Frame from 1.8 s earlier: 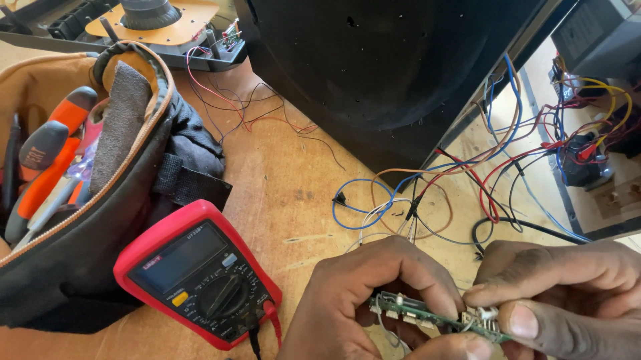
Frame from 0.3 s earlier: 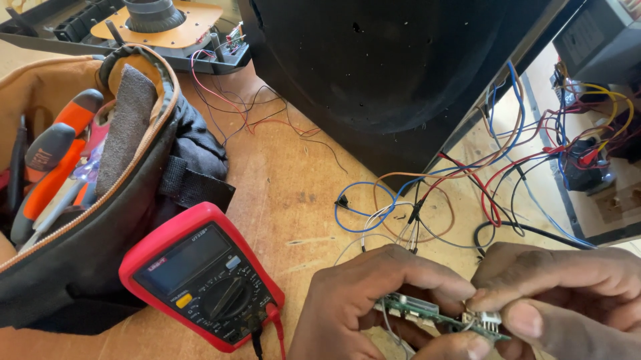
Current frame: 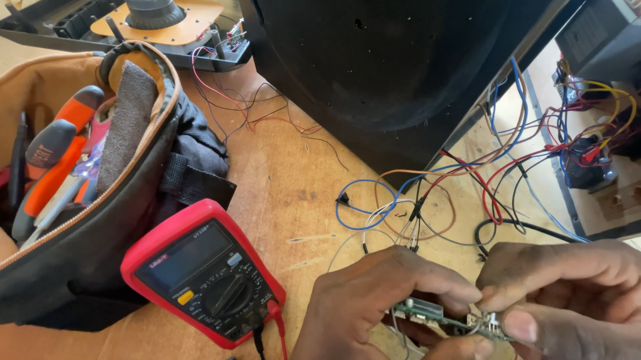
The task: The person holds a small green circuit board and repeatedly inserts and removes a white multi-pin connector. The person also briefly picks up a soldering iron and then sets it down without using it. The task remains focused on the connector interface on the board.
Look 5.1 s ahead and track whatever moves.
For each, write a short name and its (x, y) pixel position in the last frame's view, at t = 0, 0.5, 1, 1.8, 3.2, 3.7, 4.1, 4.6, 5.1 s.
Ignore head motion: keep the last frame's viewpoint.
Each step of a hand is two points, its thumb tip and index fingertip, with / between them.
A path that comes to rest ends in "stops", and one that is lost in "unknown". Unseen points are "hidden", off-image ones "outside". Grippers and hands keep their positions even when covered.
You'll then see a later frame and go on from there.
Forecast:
small green circuit board: (446, 322) (448, 318) (452, 316) (455, 321) (456, 325) (459, 328) (459, 332) (462, 332) (455, 324)
white multi-pin connector: (491, 319) (488, 314) (487, 316) (496, 323) (500, 329) (502, 332) (502, 335) (500, 335) (493, 326)
left hand: (483, 333)/(479, 297) (490, 334)/(481, 298) (488, 332)/(488, 303) (500, 339)/(494, 305) (499, 349)/(492, 312) (502, 351)/(494, 316) (501, 354)/(494, 319) (489, 359)/(497, 304) (493, 348)/(491, 310)
right hand: (511, 326)/(481, 311) (512, 315)/(487, 305) (509, 311)/(482, 300) (504, 305)/(485, 303) (506, 313)/(490, 308) (507, 315)/(494, 310) (505, 316)/(492, 312) (505, 322)/(487, 298) (508, 320)/(501, 286)

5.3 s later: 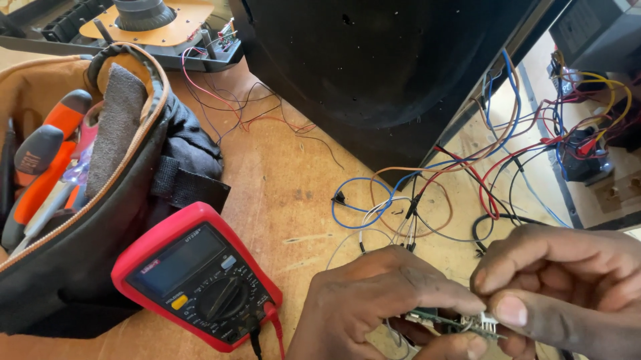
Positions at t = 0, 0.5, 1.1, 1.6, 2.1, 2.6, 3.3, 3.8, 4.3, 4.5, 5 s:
small green circuit board: (445, 322) (438, 312) (432, 304) (429, 304) (425, 301) (418, 298) (415, 299) (418, 301) stops
white multi-pin connector: (488, 319) (481, 303) (475, 295) (474, 295) (467, 292) (463, 287) (459, 287) (464, 290) stops
left hand: (483, 342)/(484, 306) (474, 324)/(474, 294) (468, 317)/(467, 288) (463, 314)/(464, 286) (449, 302)/(457, 279) (449, 301)/(450, 279) (442, 301)/(446, 277) (443, 303)/(448, 279) (441, 302)/(448, 281) (441, 304)/(445, 279) (440, 306)/(445, 285)
right hand: (501, 314)/(483, 289) (502, 346)/(477, 286) (498, 337)/(476, 285) (497, 336)/(476, 287) (483, 325)/(472, 282) (476, 317)/(469, 281) (477, 316)/(469, 279) (480, 317)/(472, 279) (488, 317)/(472, 283) (501, 309)/(472, 285) (484, 313)/(464, 282)

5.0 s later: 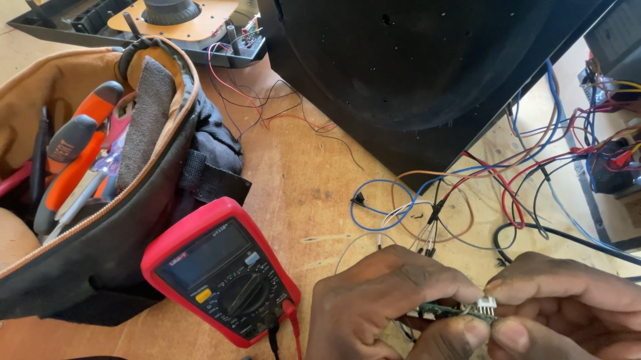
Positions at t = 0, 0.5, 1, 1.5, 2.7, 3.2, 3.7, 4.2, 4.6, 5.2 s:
small green circuit board: (445, 311) (448, 311) (447, 312) (450, 315) (459, 299) (476, 311) (468, 315) (463, 312) stops
white multi-pin connector: (487, 302) (487, 304) (485, 306) (496, 313) (488, 305) (524, 317) (533, 334) (522, 343) (519, 345) (518, 353)
left hand: (482, 316)/(481, 294) (481, 321)/(483, 300) (481, 322)/(481, 298) (491, 326)/(493, 306) (497, 341)/(495, 244) (513, 346)/(493, 268) (494, 347)/(489, 246) outside/(478, 228) (474, 346)/(478, 225) (485, 357)/(487, 242)
right hand: (512, 324)/(490, 291) (507, 330)/(494, 292) (505, 329)/(491, 295) (514, 337)/(504, 296) (511, 327)/(505, 305) (552, 329)/(512, 297) (561, 336)/(518, 305) (549, 343)/(504, 316) (551, 341)/(492, 304) outside/(481, 313)

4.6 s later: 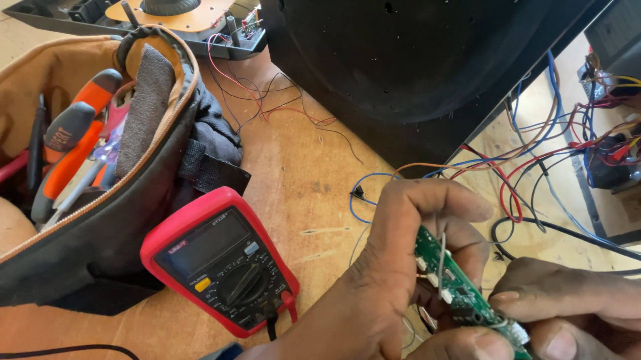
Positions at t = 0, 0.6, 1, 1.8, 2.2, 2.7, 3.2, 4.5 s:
small green circuit board: (463, 294) (465, 296) (464, 294) (464, 290) (461, 289) (464, 293) (461, 299) (465, 307)
white multi-pin connector: (519, 333) (518, 340) (517, 341) (523, 334) (519, 332) (525, 341) (518, 350) (542, 324)
left hand: (480, 324)/(481, 213) (491, 335)/(490, 229) (490, 328)/(472, 254) (489, 326)/(463, 252) (486, 316)/(461, 253) (481, 333)/(460, 255) (485, 344)/(458, 273) (455, 337)/(463, 279)
right hand: (550, 329)/(492, 294) (543, 354)/(482, 302) (536, 357)/(482, 307) (540, 338)/(486, 303) (536, 328)/(485, 304) (550, 342)/(515, 311) (566, 359)/(505, 333) (570, 333)/(534, 306)

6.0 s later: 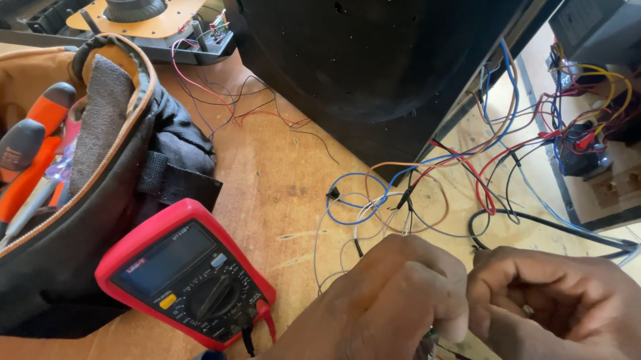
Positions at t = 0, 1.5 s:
small green circuit board: (429, 343) (416, 285)
left hand: outside/(451, 339) (444, 301)/(403, 283)
right hand: (467, 316)/(477, 329) (492, 311)/(468, 285)

